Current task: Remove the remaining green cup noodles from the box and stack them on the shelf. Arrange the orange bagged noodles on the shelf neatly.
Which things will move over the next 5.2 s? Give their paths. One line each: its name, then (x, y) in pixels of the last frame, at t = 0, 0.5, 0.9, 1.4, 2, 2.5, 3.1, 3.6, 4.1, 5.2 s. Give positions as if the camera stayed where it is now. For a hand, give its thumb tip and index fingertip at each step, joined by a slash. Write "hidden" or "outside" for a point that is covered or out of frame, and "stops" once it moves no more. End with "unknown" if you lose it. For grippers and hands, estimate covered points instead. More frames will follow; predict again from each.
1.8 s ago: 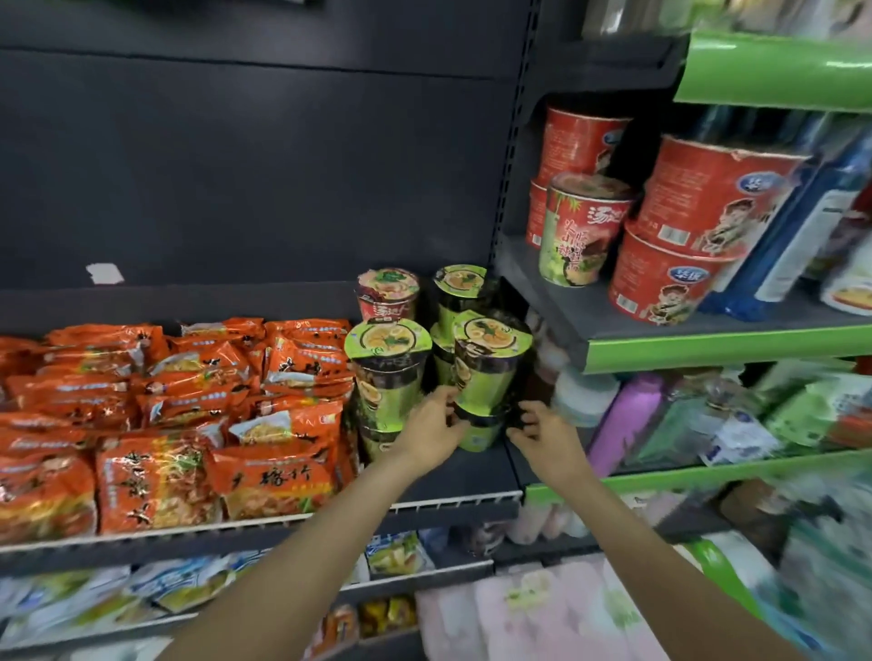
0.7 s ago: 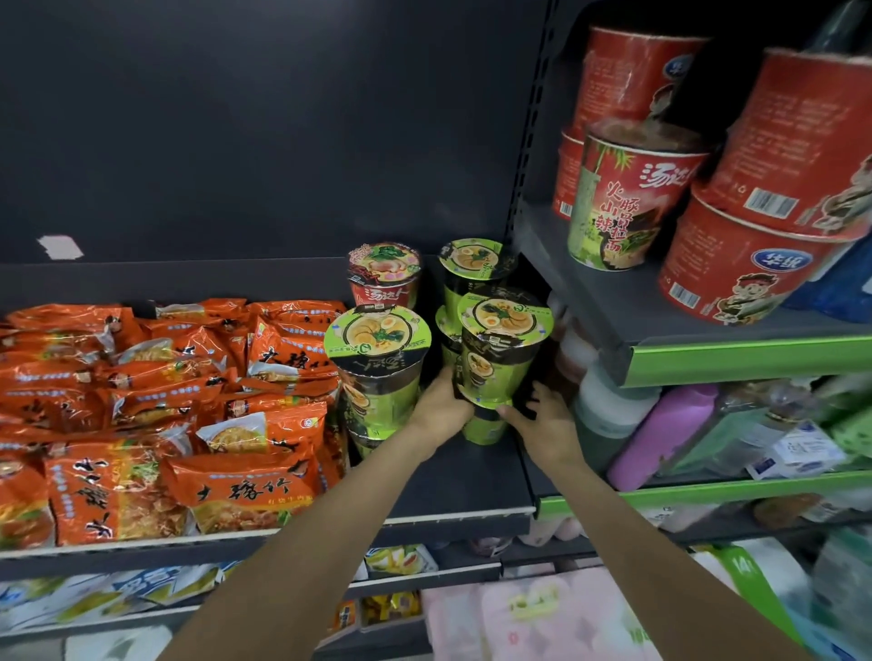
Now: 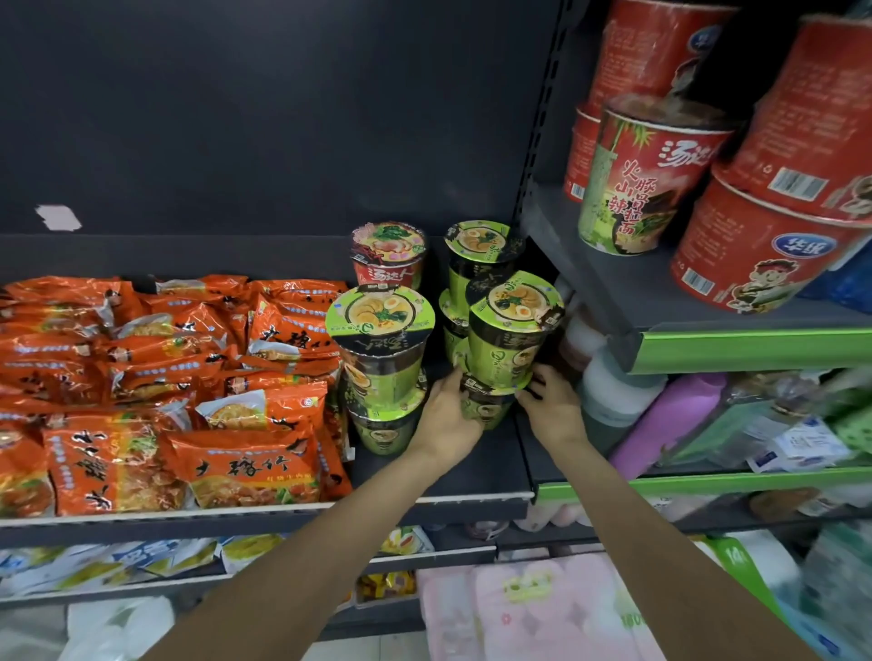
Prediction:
stack of two green noodle cups: (383, 365) (383, 365) (383, 365) (383, 365) (387, 370) (398, 357) (390, 346) (387, 343) (388, 335) (388, 335)
orange noodle bag: (245, 469) (245, 469) (245, 469) (245, 469) (245, 469) (245, 469) (245, 469) (245, 469) (245, 469) (254, 442)
left hand: (480, 417)/(463, 362) (479, 421)/(466, 367) (477, 404)/(465, 352) (457, 403)/(463, 383) (346, 412)/(338, 347) (364, 398)/(357, 348) (358, 364)/(351, 313) (354, 365)/(348, 311) (257, 384)/(281, 351) (251, 444)/(259, 351)
right hand: (517, 393)/(526, 371) (490, 380)/(520, 376) (498, 390)/(518, 359) (483, 416)/(501, 382) (384, 418)/(425, 371) (396, 401)/(421, 369) (384, 372)/(432, 327) (399, 357)/(419, 316) (344, 420)/(353, 373) (294, 455)/(300, 362)

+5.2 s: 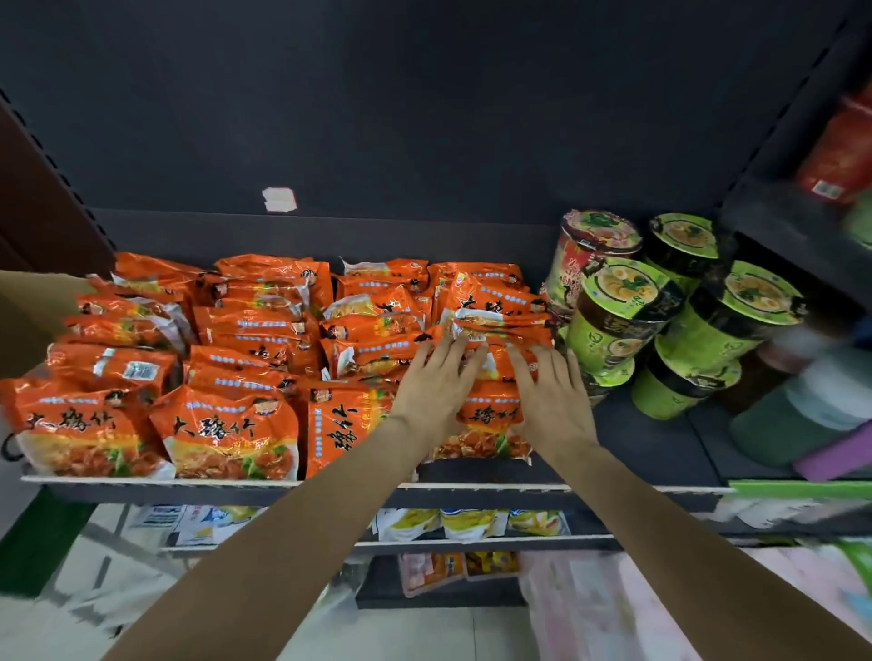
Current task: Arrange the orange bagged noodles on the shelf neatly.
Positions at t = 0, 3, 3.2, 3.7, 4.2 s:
orange noodle bag: (484, 423) (487, 444) stops
orange noodle bag: (493, 303) (493, 303) (481, 322) stops
left hand: (473, 424)/(486, 336) (449, 298)/(459, 291) (465, 326)/(470, 319) (431, 295)/(440, 298) (444, 320)/(443, 323)
right hand: (509, 437)/(516, 349) (491, 331)/(490, 308) (494, 332)/(489, 319) (508, 307)/(500, 298) (499, 294)/(492, 291)

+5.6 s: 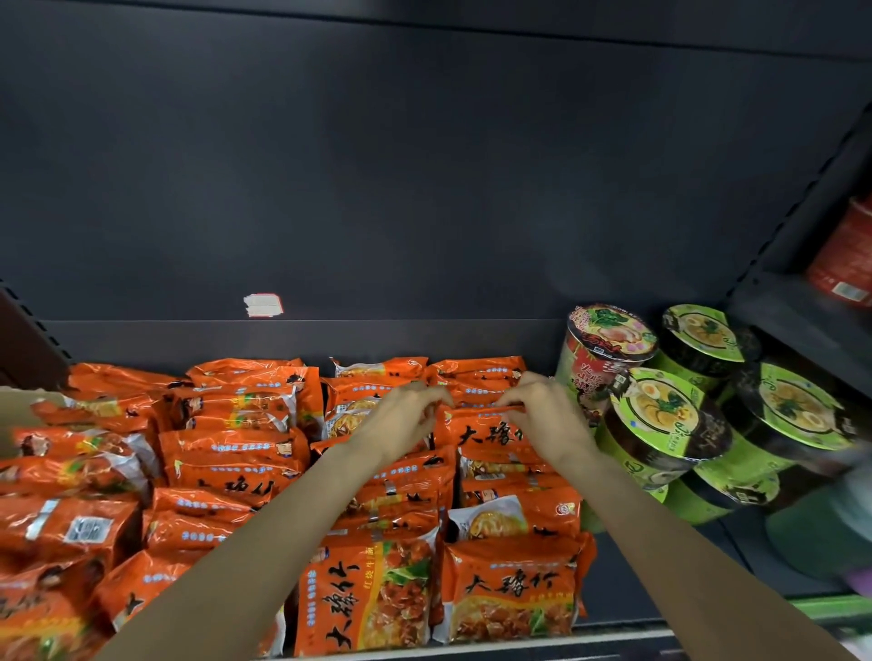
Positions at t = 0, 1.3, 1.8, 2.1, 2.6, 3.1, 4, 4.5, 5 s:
orange noodle bag: (499, 467) (488, 453) (494, 460) (483, 461) (481, 464) (470, 457) (504, 451) stops
orange noodle bag: (507, 488) (507, 488) (507, 488) (507, 488) (507, 488) (507, 488) (489, 477) (505, 473) (510, 477)
left hand: (433, 417)/(456, 399) (441, 432)/(448, 428) (431, 484)/(439, 426) (405, 480)/(418, 421) (397, 476)/(434, 436) (390, 483)/(426, 437) (458, 458)/(462, 438) (484, 449)/(493, 438) (491, 463)/(497, 453)
right hand: (502, 414)/(493, 398) (540, 438)/(523, 420) (539, 427)/(520, 416) (538, 441)/(518, 433) (513, 452)/(510, 416) (496, 454)/(489, 422) (519, 461)/(504, 449) (538, 468)/(531, 461) (564, 478)/(559, 462)

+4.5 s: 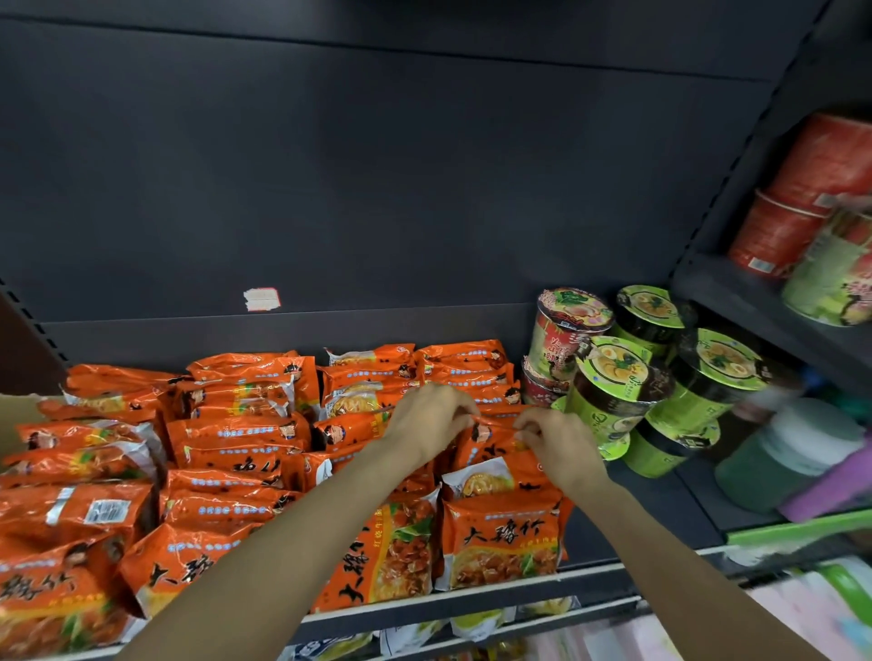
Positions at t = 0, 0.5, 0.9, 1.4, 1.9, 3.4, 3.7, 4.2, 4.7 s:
orange noodle bag: (503, 538) (503, 538) (503, 538) (503, 538) (503, 538) (532, 541) (531, 554) (518, 536) (512, 537)
orange noodle bag with white corner: (499, 476) (499, 476) (499, 476) (495, 468) (514, 464) (515, 486) (512, 490) (514, 479) (514, 479)
left hand: (472, 412)/(480, 403) (479, 425)/(483, 418) (468, 449)/(468, 435) (483, 465)/(483, 441) (502, 481)/(523, 454) (499, 489)/(487, 455) (526, 547)/(494, 468) (493, 528)/(498, 465) (493, 528)/(492, 470)
right hand: (519, 428)/(513, 424) (542, 435)/(537, 423) (531, 428)/(518, 412) (507, 459)/(503, 441) (535, 487)/(547, 438) (552, 520)/(554, 483) (547, 572)/(531, 497) (527, 515)/(524, 489) (544, 527)/(531, 478)

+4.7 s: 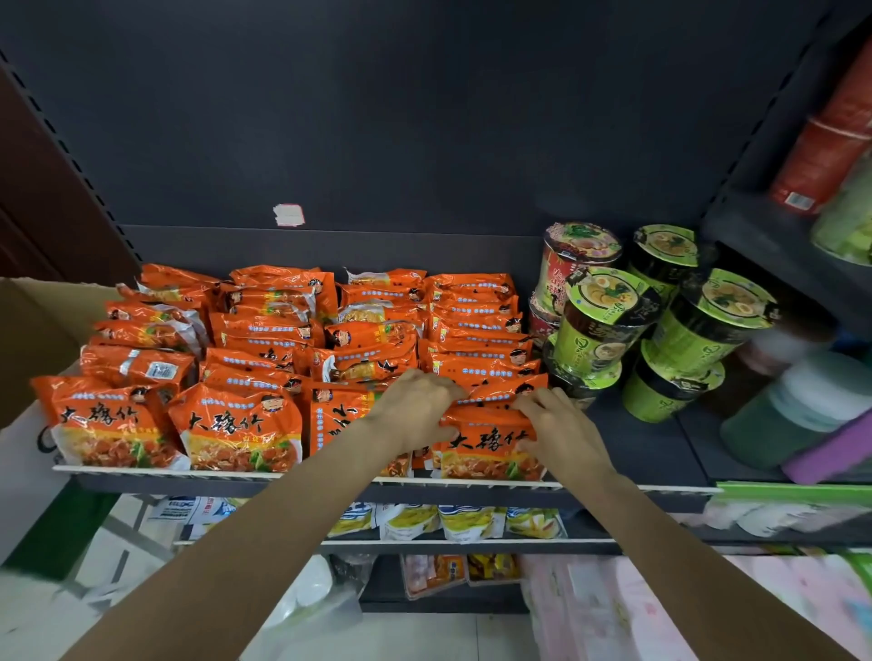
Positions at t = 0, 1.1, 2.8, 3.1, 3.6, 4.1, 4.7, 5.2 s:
left hand: (462, 426)/(472, 380) (478, 427)/(471, 356) (455, 322)/(467, 280) (465, 315)/(469, 280) unknown
right hand: (514, 436)/(509, 393) (490, 444)/(494, 368) (470, 322)/(497, 283) (469, 318)/(484, 286) (467, 396)/(484, 327) (485, 415)/(489, 338) (491, 431)/(481, 347) (475, 413)/(490, 337)

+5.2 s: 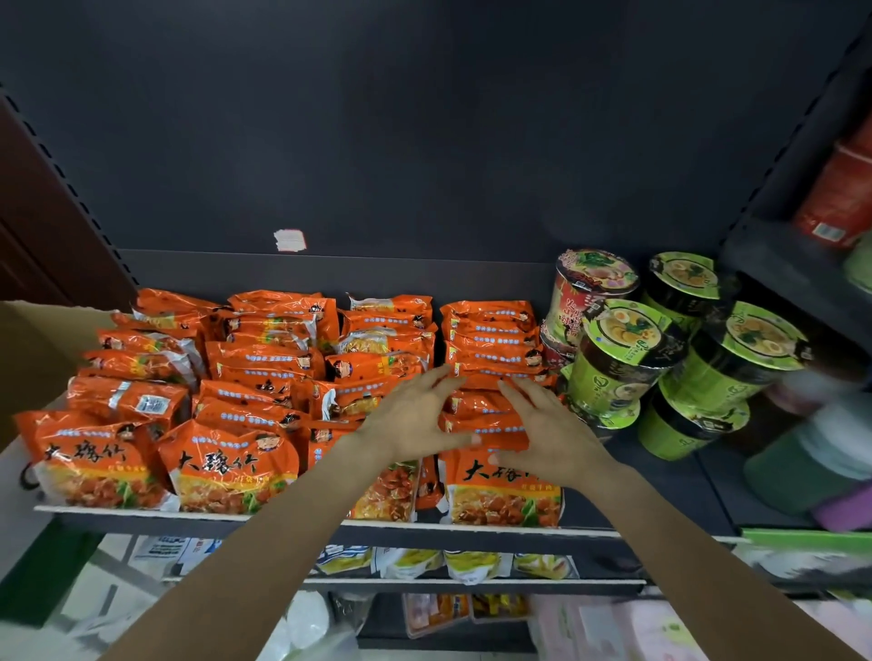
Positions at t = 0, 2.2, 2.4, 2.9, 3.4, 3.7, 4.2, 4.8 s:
left hand: (479, 435)/(468, 369) (338, 321)/(365, 311) (341, 308)/(361, 295) (344, 310)/(366, 282) (360, 281)/(367, 269) (343, 289)/(353, 278) (350, 320)/(370, 291) (364, 305)/(381, 286)
right hand: (484, 455)/(499, 371) (427, 279)/(428, 282) (392, 282)/(391, 276) (398, 286)/(396, 278) (415, 301)/(410, 288) (405, 288)/(405, 288) (400, 306)/(405, 286) (416, 310)/(416, 298)

